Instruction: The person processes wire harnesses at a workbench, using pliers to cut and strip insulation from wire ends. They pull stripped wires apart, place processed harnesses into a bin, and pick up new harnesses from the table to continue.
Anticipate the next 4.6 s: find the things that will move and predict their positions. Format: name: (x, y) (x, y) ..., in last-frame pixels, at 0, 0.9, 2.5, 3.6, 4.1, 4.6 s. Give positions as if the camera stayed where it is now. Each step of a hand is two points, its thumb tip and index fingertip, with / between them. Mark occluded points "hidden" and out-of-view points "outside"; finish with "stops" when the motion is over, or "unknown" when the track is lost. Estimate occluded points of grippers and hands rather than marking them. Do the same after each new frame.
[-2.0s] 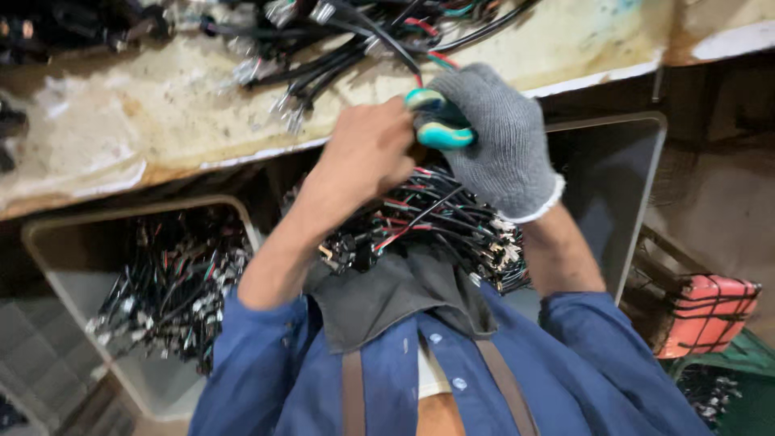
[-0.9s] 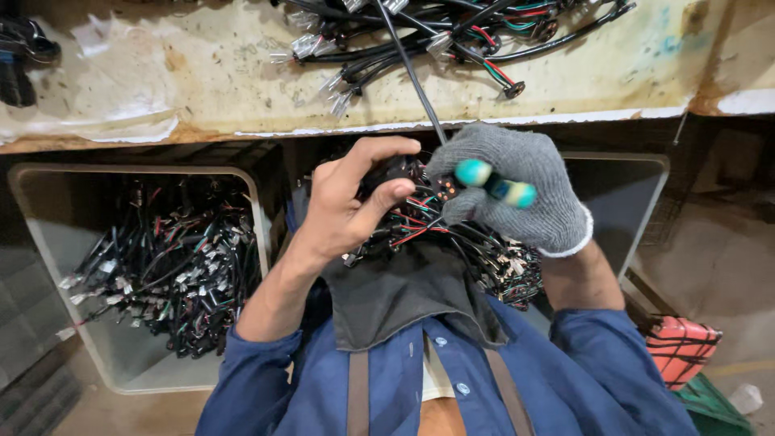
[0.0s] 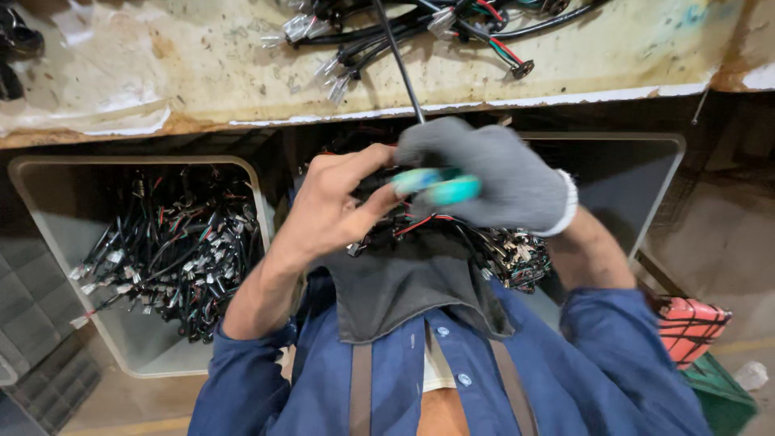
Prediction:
teal-handled pliers: (436, 187) (486, 166) (457, 236) (485, 108) (483, 68) (446, 234)
black wire harness: (402, 67) (386, 96) (323, 126) hidden hidden hidden
black ignition switch barrel: (375, 184) (399, 188) (388, 198) hidden hidden hidden
black wire harness: hidden hidden hidden (428, 19) (417, 14) (379, 83)
left hand: (397, 190)/(399, 161) (411, 189)/(420, 176) (411, 192)/(419, 175) (200, 4)/outside unknown
right hand: (410, 203)/(406, 156) (438, 186)/(441, 173) (420, 219)/(424, 210) (508, 95)/(508, 80) (475, 73)/(514, 43) (442, 197)/(451, 191)

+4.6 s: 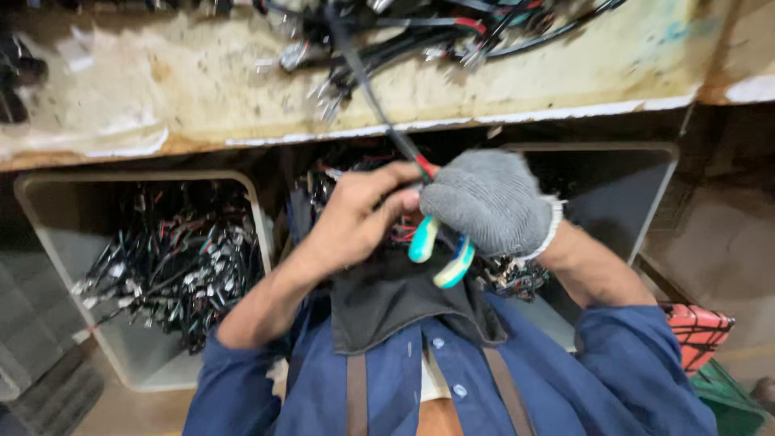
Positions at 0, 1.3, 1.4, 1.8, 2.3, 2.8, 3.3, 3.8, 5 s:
teal-handled pliers: (441, 247) (667, 76) (692, 57) (579, 98) (580, 52) (460, 236) (603, 237) (604, 143) (467, 119)
black wire harness: hidden hidden hidden hidden (489, 23) (339, 139) (329, 206) (359, 197) hidden
black ignition switch barrel: hidden hidden hidden (204, 44) (411, 178) (408, 193) (423, 219) (417, 239) hidden
left hand: (418, 194)/(426, 167) (220, 101)/(174, 56) (151, 61)/(92, 4) (216, 66)/(182, 43) (418, 193)/(428, 159) (424, 198)/(435, 180) (435, 216)/(443, 183) (430, 246)/(434, 204) (233, 32)/outside

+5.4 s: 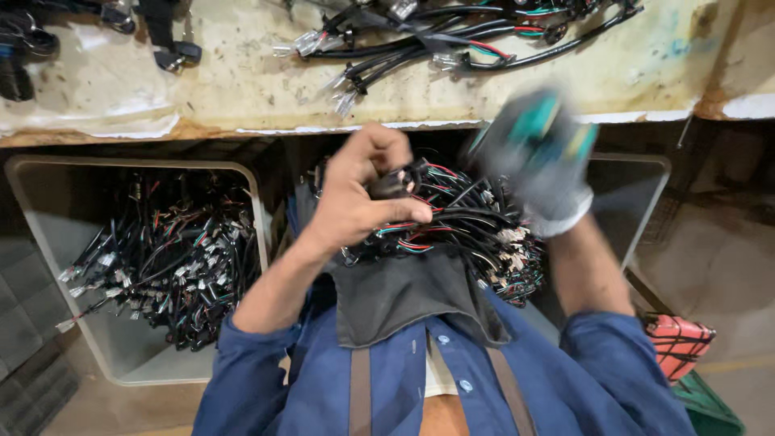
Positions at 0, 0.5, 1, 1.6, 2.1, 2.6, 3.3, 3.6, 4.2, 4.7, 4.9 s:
teal-handled pliers: (551, 131) (516, 198) (659, 198) (409, 131) (509, 80) (485, 45) (488, 90) (451, 215) (578, 107) (493, 110) (545, 130)
black wire harness: (418, 42) (417, 84) (412, 91) (463, 151) (443, 250) hidden hidden hidden hidden hidden hidden
black ignition switch barrel: (394, 183) (409, 189) (407, 198) (453, 256) hidden hidden hidden hidden hidden hidden hidden
black wire harness: hidden hidden hidden hidden hidden outside (404, 37) (360, 106) (430, 181) hidden hidden
left hand: (415, 203)/(394, 170) (423, 205)/(424, 165) (422, 211)/(422, 171) (459, 242)/(473, 135) (364, 218)/(403, 193) unknown
right hand: (478, 128)/(491, 114) (451, 193)/(457, 181) (476, 154)/(479, 149) (432, 125)/(426, 92) (498, 62)/(504, 36) (515, 54)/(528, 25) (490, 89)/(506, 58) (439, 176)/(444, 175) (508, 115)/(514, 107) (506, 106)/(515, 70) (548, 122)/(546, 90)

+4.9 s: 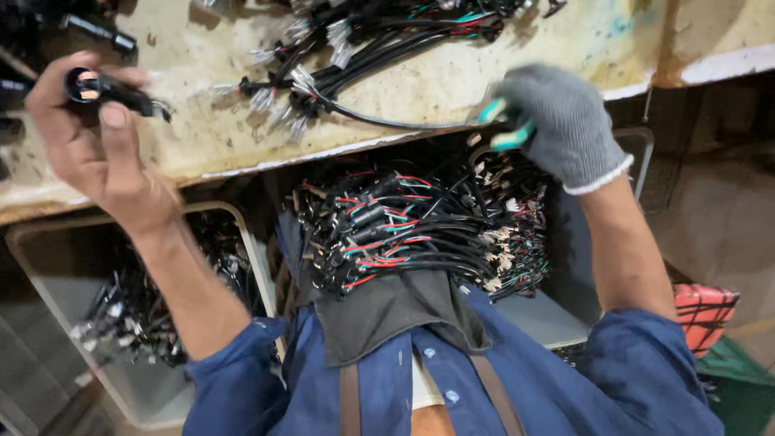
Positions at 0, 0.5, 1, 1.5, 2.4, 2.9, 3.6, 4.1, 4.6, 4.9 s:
teal-handled pliers: (504, 124) (501, 49) (455, 93) (460, 185) (451, 16) (463, 100) (464, 125) (422, 139) (440, 229) (576, 169)
black wire harness: hidden (418, 22) (384, 42) (314, 183) (428, 257) hidden hidden hidden hidden hidden
black ignition switch barrel: (97, 88) (359, 162) (363, 172) (366, 191) hidden hidden hidden hidden hidden hidden
black wire harness: hidden hidden hidden hidden hidden hidden hidden (412, 47) (391, 90) (376, 113)
black ignition switch barrel: hidden hidden hidden hidden hidden hidden (306, 130) (352, 173) (383, 186) (382, 196)
left hand: (146, 105)/(117, 73) (371, 153)/(353, 115) (377, 181)/(377, 145) (389, 193)/(393, 175) (352, 232)/(356, 187) (162, 32)/outside (325, 152)/(300, 107) (362, 184)/(359, 151) (395, 193)/(400, 168) (399, 203)/(401, 174)
right hand: (506, 115)/(496, 85) (487, 75)/(492, 53) (476, 86)/(483, 77) (426, 179)/(424, 171) (477, 21)/outside (481, 73)/(473, 41) (457, 108)/(466, 94) (442, 122)/(450, 91) (425, 180)/(423, 171) (420, 172)/(427, 168)

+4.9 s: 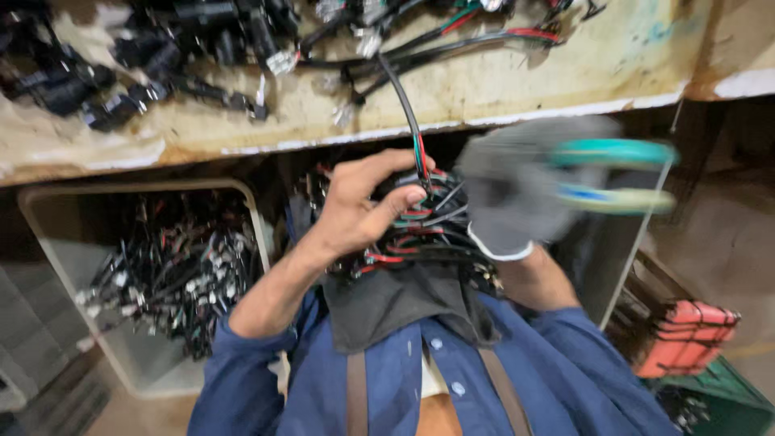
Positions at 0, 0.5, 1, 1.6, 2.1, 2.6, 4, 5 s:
teal-handled pliers: (603, 176) (414, 14) (474, 87) (477, 115) (434, 245) (601, 201) (477, 66) (522, 63)
black wire harness: (404, 103) (427, 159) hidden hidden hidden hidden hidden hidden
black ignition switch barrel: (402, 188) (450, 287) hidden hidden hidden hidden hidden hidden
black wire harness: hidden hidden (408, 61) (396, 82) (348, 115) (329, 141) hidden hidden
black ignition switch barrel: hidden hidden hidden (358, 146) (394, 186) (388, 211) hidden hidden
black wire harness: hidden hidden hidden hidden hidden hidden (390, 79) (412, 52)
black ignition switch barrel: hidden hidden hidden hidden hidden hidden (372, 165) (399, 179)
left hand: (419, 196)/(423, 166) (452, 294)/(478, 188) (272, 97)/(287, 54) (375, 179)/(370, 120) (419, 184)/(430, 161) (403, 216)/(412, 181) (401, 189)/(375, 138) (404, 186)/(421, 164)
right hand: (443, 167)/(451, 163) (401, 13)/outside (470, 78)/(479, 34) (482, 114)/(494, 95) (441, 200)/(438, 187) (426, 198)/(431, 176) (485, 74)/(504, 45) (492, 75)/(500, 47)

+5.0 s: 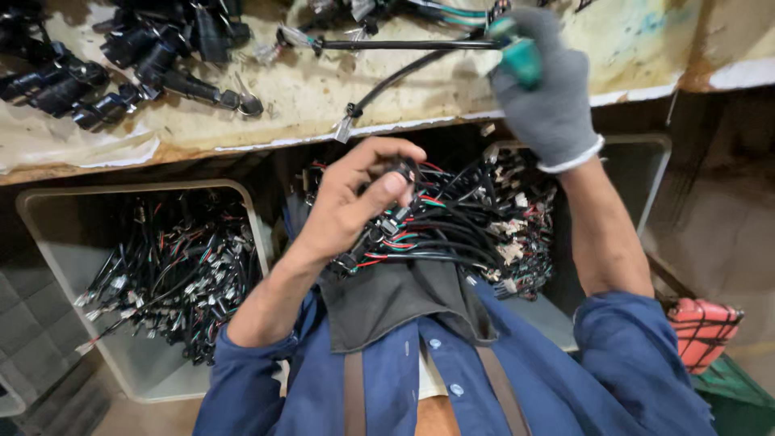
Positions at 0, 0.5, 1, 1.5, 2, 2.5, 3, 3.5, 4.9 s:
teal-handled pliers: (517, 53) (571, 182) (557, 92) (460, 105) (476, 92) (567, 70) (478, 152) (608, 130) (478, 105)
black wire harness: (406, 45) (331, 178) (342, 187) hidden hidden hidden hidden hidden hidden
black wire harness: hidden hidden hidden (361, 71) (381, 78) (425, 63) (320, 149) (345, 153) hidden
black ignition switch barrel: hidden hidden hidden hidden hidden (334, 138) (394, 185) (403, 218) hidden
left hand: (400, 180)/(417, 158) (421, 192)/(428, 170) (409, 225)/(434, 172) (237, 55)/(171, 12) (248, 61)/(200, 51) (372, 168)/(357, 113) (408, 196)/(402, 167) (425, 232)/(422, 161) (341, 188)/(345, 144)
right hand: (487, 66)/(495, 37) (453, 176)/(461, 173) (460, 118)/(469, 108) (479, 92)/(489, 72) (472, 104)/(499, 69) (485, 113)/(491, 97) (441, 165)/(440, 155) (458, 140)/(461, 121) (495, 102)/(502, 83)

